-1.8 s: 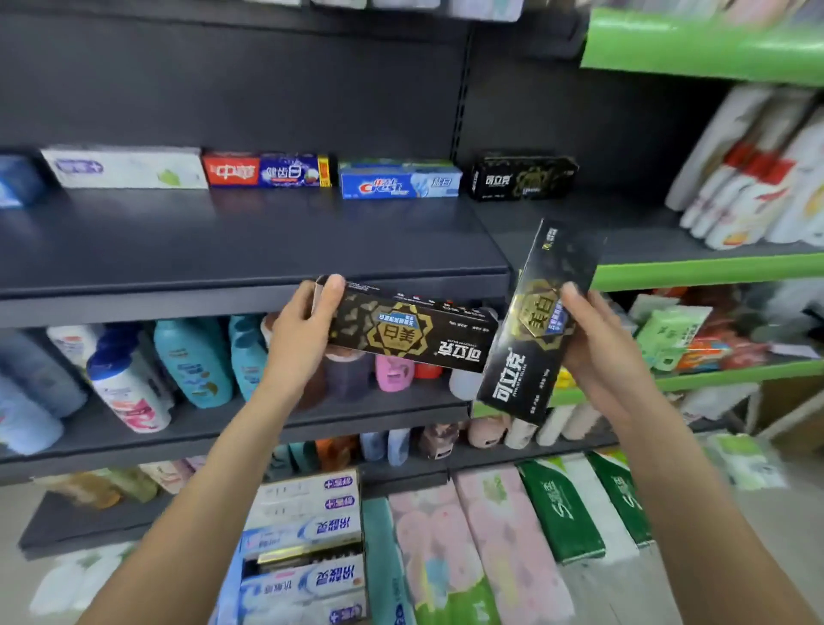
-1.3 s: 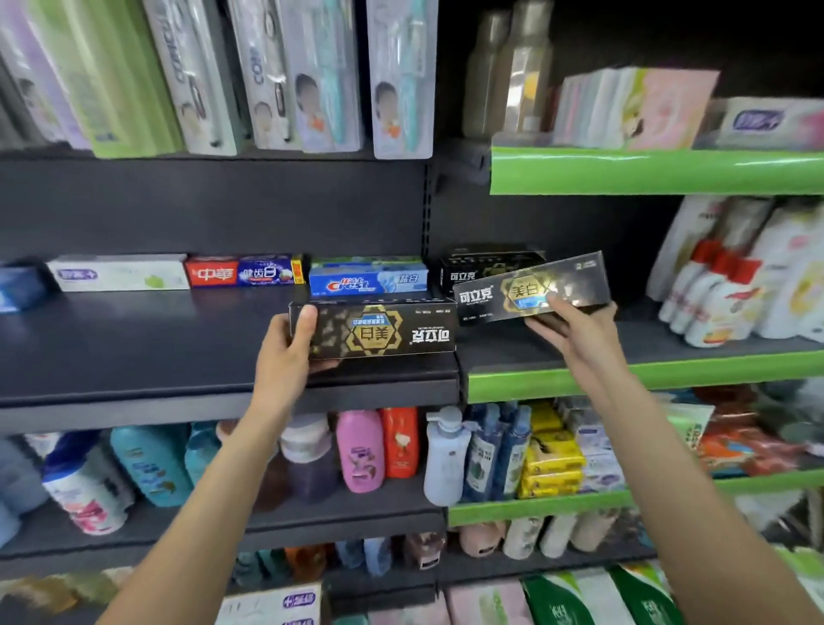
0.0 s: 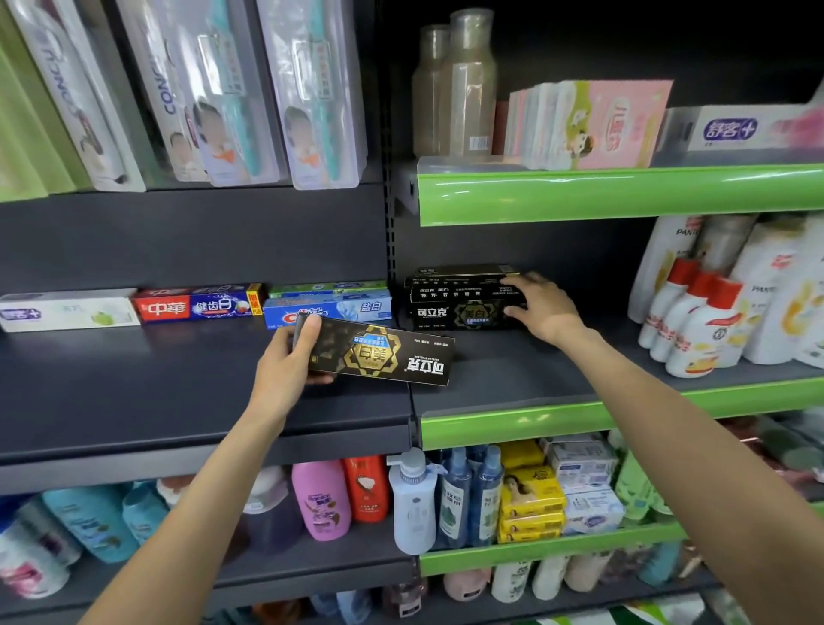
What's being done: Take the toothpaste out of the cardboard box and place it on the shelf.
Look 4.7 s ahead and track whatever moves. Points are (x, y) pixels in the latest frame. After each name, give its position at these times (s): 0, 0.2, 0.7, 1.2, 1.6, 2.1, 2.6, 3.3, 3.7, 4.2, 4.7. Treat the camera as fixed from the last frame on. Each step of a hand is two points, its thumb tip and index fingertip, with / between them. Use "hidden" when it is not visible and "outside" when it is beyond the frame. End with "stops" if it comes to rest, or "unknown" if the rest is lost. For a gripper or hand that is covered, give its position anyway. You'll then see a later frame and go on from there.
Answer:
black toothpaste box: (466, 307) (460, 303) (440, 300) (440, 300) (440, 300) hidden hidden hidden hidden hidden hidden
black toothpaste box: (377, 352) (387, 343) (480, 312) (459, 324) (468, 313) stops
left hand: (313, 313)/(318, 327) (322, 312)/(331, 326) (451, 336)/(448, 346) (429, 375)/(422, 364) (317, 398)/(329, 396) outside outside outside outside outside outside
right hand: (507, 307)/(505, 283) (488, 297)/(487, 283) (480, 314)/(516, 293) (483, 325)/(451, 305) (372, 398)/(361, 395) outside outside outside outside/(189, 619) outside/(92, 623) outside/(16, 606)

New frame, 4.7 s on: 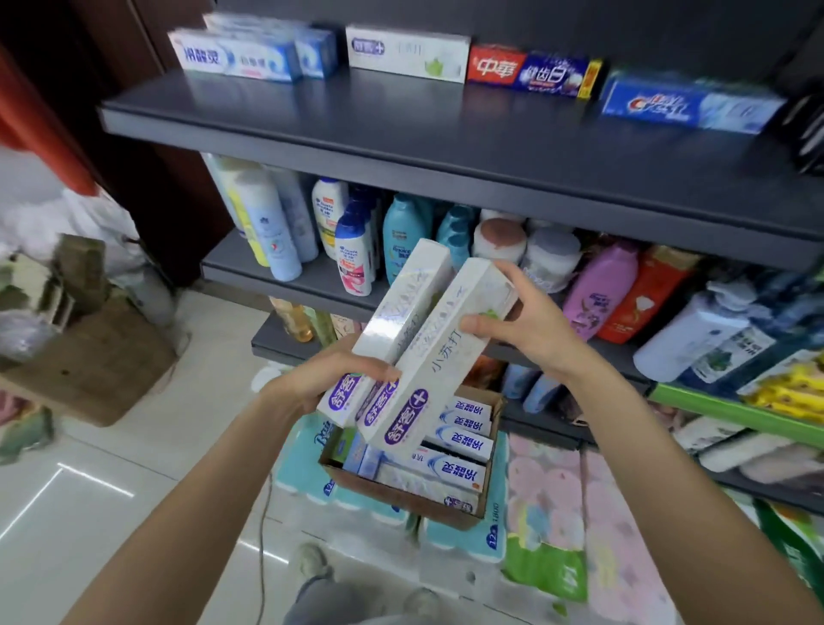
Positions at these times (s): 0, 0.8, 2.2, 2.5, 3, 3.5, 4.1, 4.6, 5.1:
white toothpaste box with purple logo: (438, 357) (426, 51) (393, 35) stops
white toothpaste box with purple logo: (389, 329) (290, 58) (381, 60) stops
white and blue toothpaste box: (457, 442) (457, 442) (457, 442) (457, 442) (457, 442) (411, 407) (419, 409) (400, 369) (308, 132)
white and blue toothpaste box: (438, 466) (438, 466) (438, 466) (438, 466) (438, 466) (438, 466) (437, 427) (455, 394) (403, 129)
left hand: (399, 391)/(415, 354) (278, 49)/(274, 43) (365, 153)/(383, 152) (402, 352)/(415, 346) (410, 436)/(431, 403) (387, 408)/(383, 396) (405, 413)/(395, 406) (377, 378)/(380, 377) (264, 168)/(263, 126)
right hand: (464, 324)/(472, 268) (451, 25)/(479, 14) (408, 172)/(405, 168) (436, 391)/(432, 382) (440, 472)/(451, 428) (458, 476)/(462, 450) (454, 421)/(487, 417) (442, 393)/(465, 393) (399, 109)/(418, 86)

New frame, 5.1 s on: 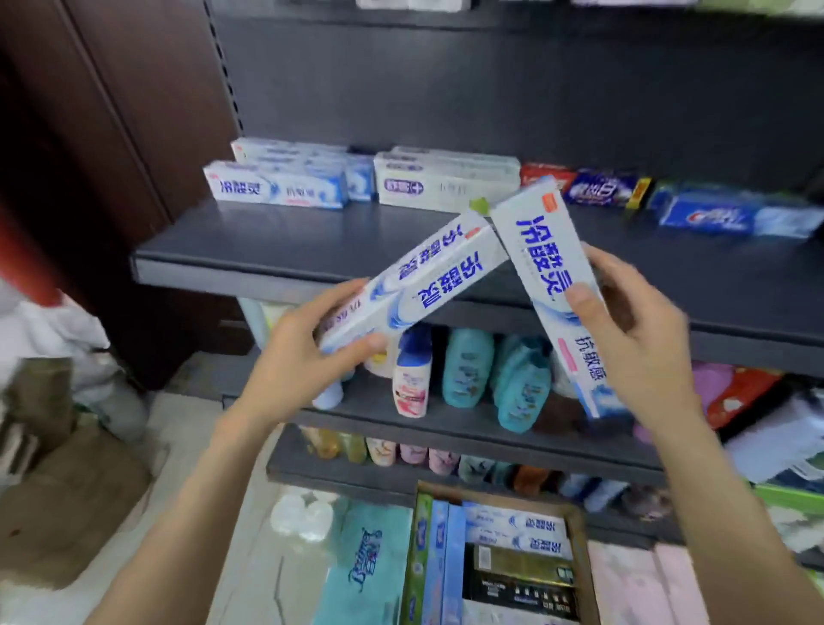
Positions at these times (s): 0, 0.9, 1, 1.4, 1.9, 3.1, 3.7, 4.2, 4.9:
white and blue toothpaste box: (412, 283) (169, 136) (178, 133) (235, 148) (248, 200) hidden hidden hidden hidden
white and blue toothpaste box: (566, 299) (286, 200) (292, 185) stops
blue Crest toothpaste box: (435, 561) (435, 561) (435, 561) (435, 561) (435, 561) (435, 561) (435, 561) (435, 555) (451, 517)
blue Crest toothpaste box: (455, 564) (455, 564) (455, 564) (455, 564) (455, 564) (455, 564) (455, 564) (455, 559) (534, 507)
left hand: (384, 340)/(372, 289) (157, 157)/(134, 147) (160, 148)/(148, 151) (258, 189)/(249, 161) (228, 198)/(226, 182) (414, 552)/(414, 522) (412, 553)/(406, 521) (461, 552)/(445, 521) (444, 464)/(460, 473)
right hand: (571, 284)/(568, 249) (259, 197)/(250, 172) (250, 171)/(248, 158) (232, 163)/(229, 115) (269, 195)/(267, 183) (445, 538)/(454, 499) (432, 523)/(441, 499) (458, 522)/(464, 490) (528, 535)/(520, 495)

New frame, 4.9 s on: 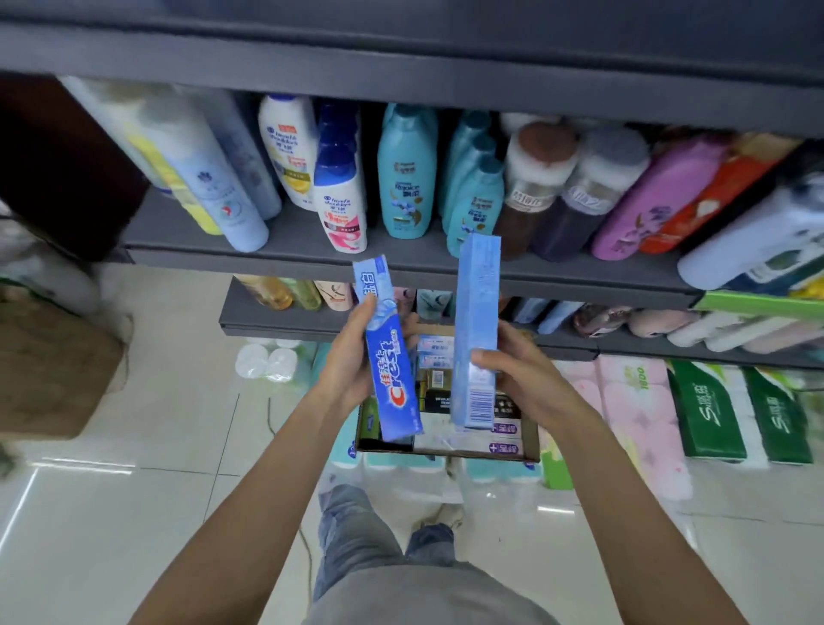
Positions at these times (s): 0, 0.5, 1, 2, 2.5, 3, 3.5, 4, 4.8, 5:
blue Crest toothpaste box: (388, 349) (397, 373) (549, 282) outside outside stops
blue Crest toothpaste box: (476, 332) (514, 370) outside outside outside outside outside outside stops
green Crest toothpaste box: (369, 419) (369, 419) (369, 419) (369, 419) (369, 419) (369, 419) (369, 419) (369, 419) (369, 419) (378, 382)
left hand: (378, 298)/(400, 307) (411, 309)/(413, 307) (618, 282)/(639, 187) outside outside outside outside (531, 225)/(535, 220) (361, 410)/(362, 387) (362, 409)/(361, 387)
right hand: (466, 358)/(462, 322) (530, 354)/(501, 348) outside outside outside outside outside (584, 282)/(565, 274) (368, 383)/(391, 355) (368, 384)/(397, 356)

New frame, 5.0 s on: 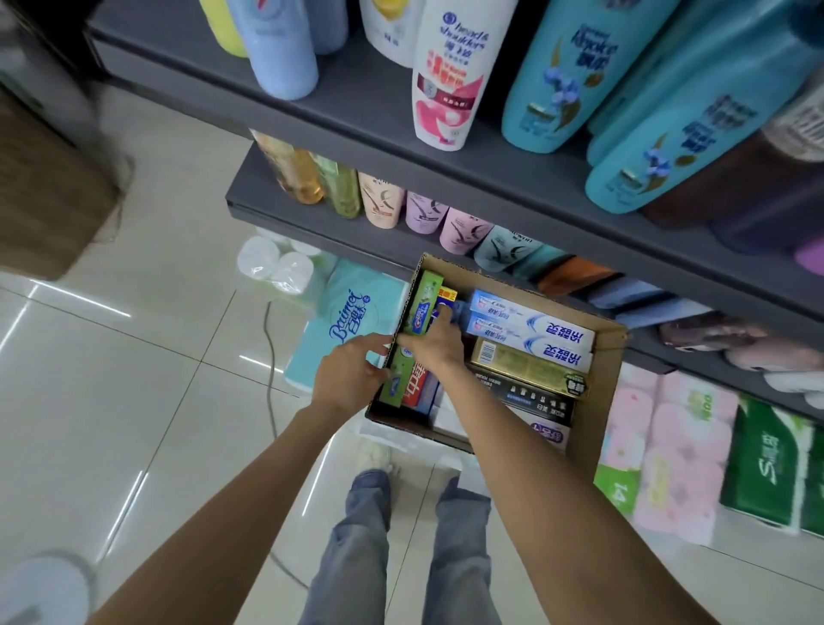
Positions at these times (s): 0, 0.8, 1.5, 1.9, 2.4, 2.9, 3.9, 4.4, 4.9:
green Crest toothpaste box: (411, 336) (510, 326) hidden outside hidden hidden hidden hidden hidden
black toothpaste box: (524, 396) (524, 396) (524, 396) (524, 396) (524, 396) (524, 396) (527, 377) (629, 391) outside
gold toothpaste box: (528, 367) (528, 367) (528, 367) (528, 367) (528, 367) (528, 367) (542, 344) (693, 374) outside
left hand: (385, 369)/(390, 340) (500, 396)/(483, 350) unknown
right hand: (397, 336)/(440, 309) (559, 303)/(602, 270) unknown

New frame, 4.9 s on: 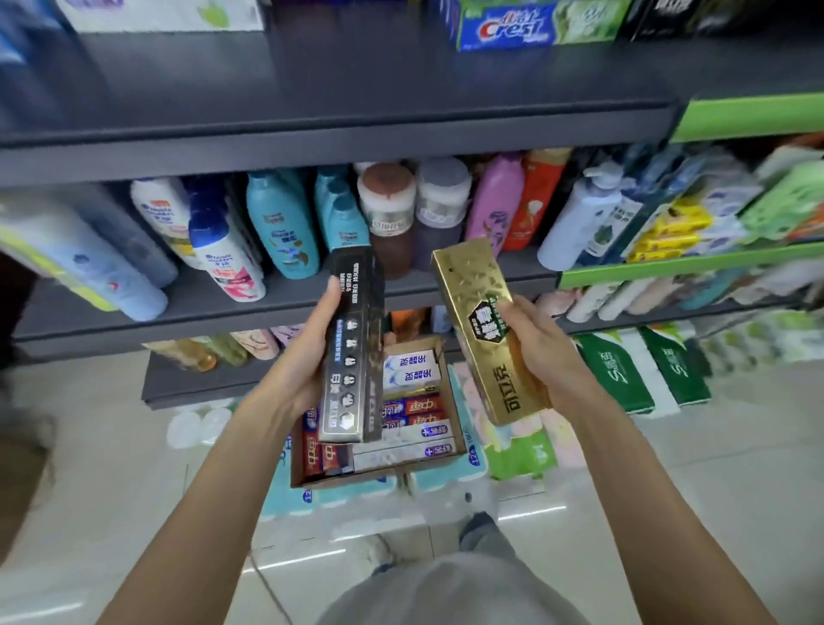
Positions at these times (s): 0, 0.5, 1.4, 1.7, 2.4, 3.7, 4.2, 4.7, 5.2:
black toothpaste box: (352, 345) (570, 173) (705, 37) outside outside outside hidden hidden hidden
gold toothpaste box: (491, 331) (724, 107) (730, 25) outside outside outside hidden hidden hidden
left hand: (351, 290)/(388, 316) (619, 157)/(560, 99) outside outside outside (686, 74)/(669, 93) (349, 387)/(339, 367) (367, 389)/(354, 353) (378, 395)/(374, 358)
right hand: (498, 300)/(490, 302) (741, 94)/(793, 29) (791, 22)/outside (801, 25)/outside outside (734, 128)/(700, 126) (422, 387)/(407, 365) (398, 384)/(382, 349) (409, 392)/(421, 387)

